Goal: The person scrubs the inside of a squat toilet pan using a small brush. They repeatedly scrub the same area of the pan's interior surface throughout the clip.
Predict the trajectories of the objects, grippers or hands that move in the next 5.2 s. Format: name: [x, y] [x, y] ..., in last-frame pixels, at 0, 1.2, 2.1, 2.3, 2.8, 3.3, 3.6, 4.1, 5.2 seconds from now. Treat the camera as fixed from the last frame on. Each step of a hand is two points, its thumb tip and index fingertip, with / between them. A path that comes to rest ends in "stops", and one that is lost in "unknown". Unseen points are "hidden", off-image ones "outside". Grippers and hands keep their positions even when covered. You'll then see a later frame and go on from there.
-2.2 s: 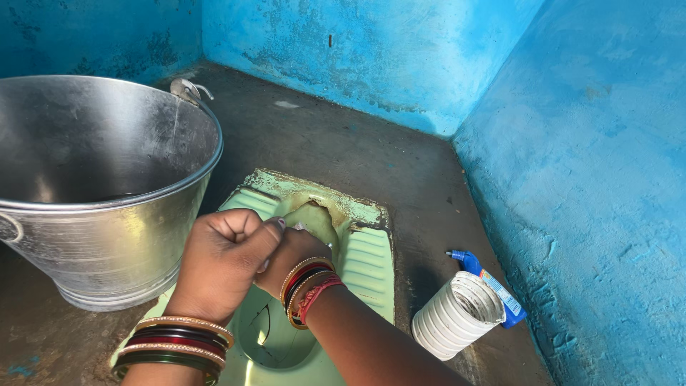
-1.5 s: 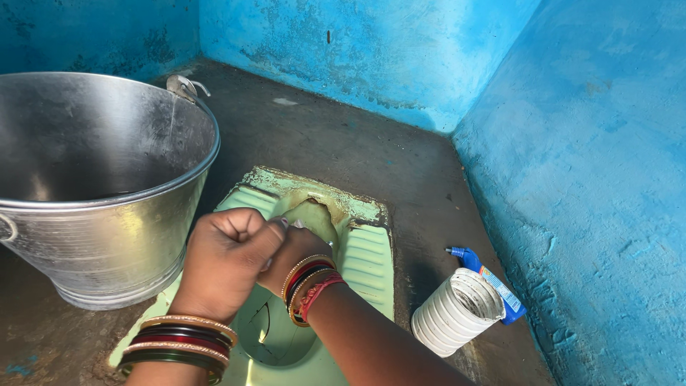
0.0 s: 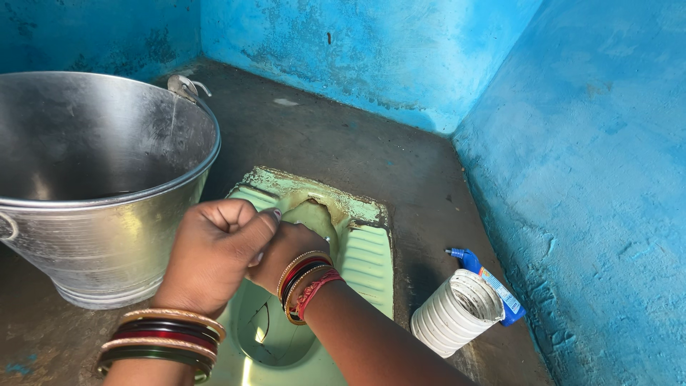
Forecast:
white toilet brush with pink bristles: hidden hidden [252, 259] [249, 260] [246, 254] [291, 229] [232, 249] [245, 251] [266, 248]
left hand: [273, 216]/[256, 249] [275, 216]/[259, 249] [266, 213]/[254, 245] [263, 210]/[251, 242] [259, 208]/[247, 242] [291, 226]/[272, 257] [229, 200]/[218, 237] [251, 215]/[236, 248] [263, 221]/[244, 254]
right hand: [239, 260]/[254, 247] [244, 260]/[255, 248] [235, 263]/[247, 247] [237, 261]/[250, 251] [241, 267]/[254, 257] [249, 255]/[272, 250] [223, 264]/[241, 256] [237, 266]/[250, 256] [240, 261]/[253, 250]

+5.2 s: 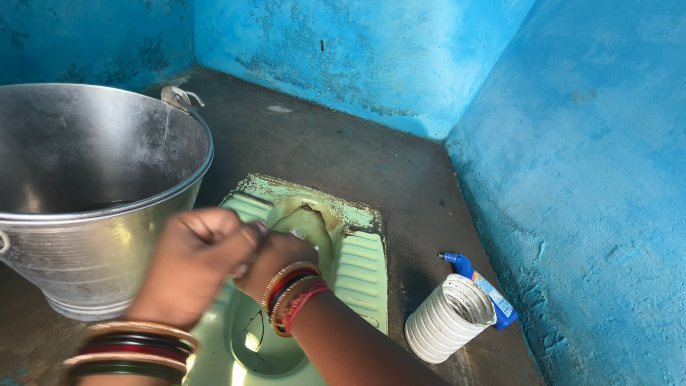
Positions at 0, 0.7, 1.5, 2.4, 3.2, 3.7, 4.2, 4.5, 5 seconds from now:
white toilet brush with pink bristles: [263, 254] [276, 248] [287, 239] [293, 240] [202, 251] [235, 257] [243, 260] [230, 255] [247, 250]
left hand: [260, 228]/[242, 261] [273, 229]/[255, 262] [271, 242]/[252, 273] [297, 260]/[278, 286] [109, 184]/[110, 214] [196, 209]/[180, 244] [215, 233]/[203, 261] [178, 203]/[161, 247] [183, 167]/[183, 203]
right hand: [237, 268]/[250, 257] [244, 263]/[255, 256] [244, 267]/[259, 264] [260, 269]/[269, 271] [205, 277]/[216, 231] [225, 279]/[237, 250] [233, 277]/[245, 254] [226, 280]/[243, 264] [229, 260]/[256, 253]

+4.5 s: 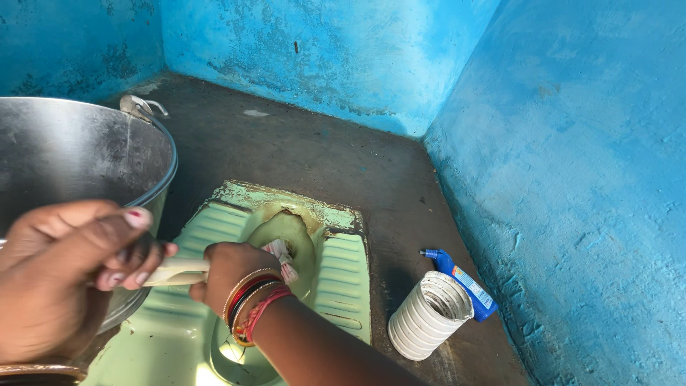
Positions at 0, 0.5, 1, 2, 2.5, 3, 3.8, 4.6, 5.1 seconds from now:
white toilet brush with pink bristles: [198, 270] [216, 264] [264, 246] [227, 309] [250, 293] [253, 296] [247, 295] [274, 298] [272, 296]
left hand: [133, 222]/[116, 269] [136, 184]/[138, 222] [253, 239]/[240, 246] [230, 321]/[232, 284] [251, 290]/[257, 311] [253, 288]/[264, 310] [215, 245]/[210, 205] [215, 272]/[209, 220] [218, 271]/[214, 221]
right hand: [199, 295]/[216, 277] [201, 274]/[230, 264] [242, 268]/[257, 264] [228, 324]/[231, 305] [244, 315]/[264, 250] [238, 317]/[247, 295] [228, 316]/[230, 319] [255, 293]/[262, 285] [259, 289]/[266, 291]

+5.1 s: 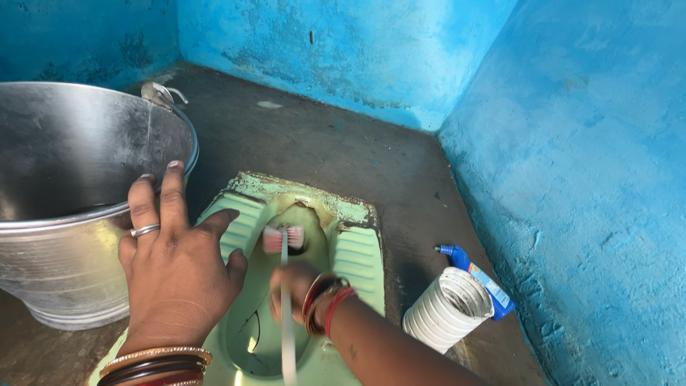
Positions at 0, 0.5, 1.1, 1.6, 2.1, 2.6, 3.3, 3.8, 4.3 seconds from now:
white toilet brush with pink bristles: [285, 289] [267, 290] [289, 289] [303, 290] [270, 288] [280, 289] [284, 288] [262, 263] [247, 248]
left hand: [238, 263]/[234, 213] [236, 263]/[230, 219] [236, 265]/[231, 219] [237, 263]/[233, 216] [239, 266]/[232, 218] [240, 264]/[233, 218] [295, 262]/[295, 244] [189, 247]/[208, 270] [185, 221]/[211, 230]
right hand: [273, 283]/[279, 285] [261, 293]/[265, 283] [275, 311]/[273, 294] [281, 320]/[282, 311] [260, 276]/[265, 275] [268, 284]/[271, 281] [273, 271]/[269, 270] [279, 267]/[284, 235] [232, 259]/[247, 228]

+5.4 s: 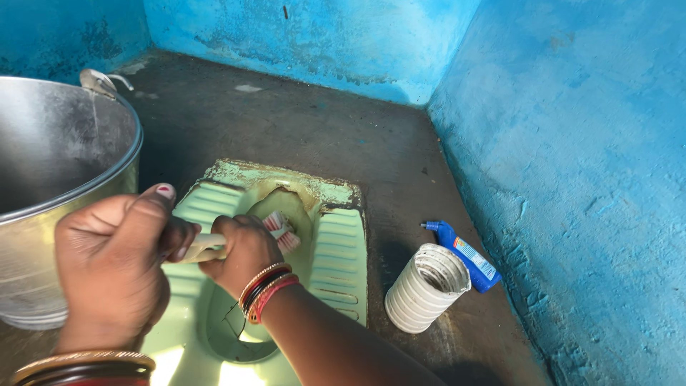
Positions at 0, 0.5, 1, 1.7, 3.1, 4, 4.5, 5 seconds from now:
white toilet brush with pink bristles: [212, 246] [200, 245] [192, 242] [208, 246] [221, 245] [199, 244] [191, 243] [197, 246]
left hand: [160, 194]/[165, 236] [133, 181]/[139, 230] [127, 171]/[135, 223] [156, 187]/[162, 232] [182, 196]/[191, 238] [147, 184]/[151, 226] [118, 174]/[132, 216] [140, 177]/[145, 225]
right hand: [205, 260]/[216, 239] [201, 268]/[210, 247] [196, 267]/[208, 248] [208, 263]/[218, 249] [220, 268]/[230, 244] [205, 269]/[216, 243] stops

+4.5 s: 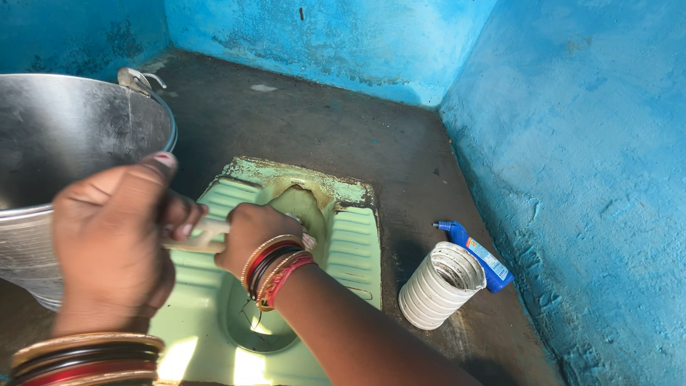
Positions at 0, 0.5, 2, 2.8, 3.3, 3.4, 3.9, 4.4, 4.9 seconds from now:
white toilet brush with pink bristles: [218, 236] [223, 239] [225, 239] [244, 240] [240, 238] [245, 238] [233, 237] [223, 236] [236, 239]
left hand: [158, 168]/[170, 208] [177, 171]/[181, 217] [185, 171]/[187, 218] [216, 194]/[221, 237] [216, 184]/[225, 225] [223, 191]/[228, 236] [205, 179]/[214, 217] [186, 163]/[183, 213] [205, 183]/[215, 218]
right hand: [224, 262]/[238, 240] [226, 260]/[238, 236] [227, 261]/[238, 239] [237, 265]/[251, 239] [238, 263]/[247, 239] [238, 261]/[245, 239] [233, 262]/[247, 235] [228, 263]/[241, 243] [235, 262]/[246, 231]

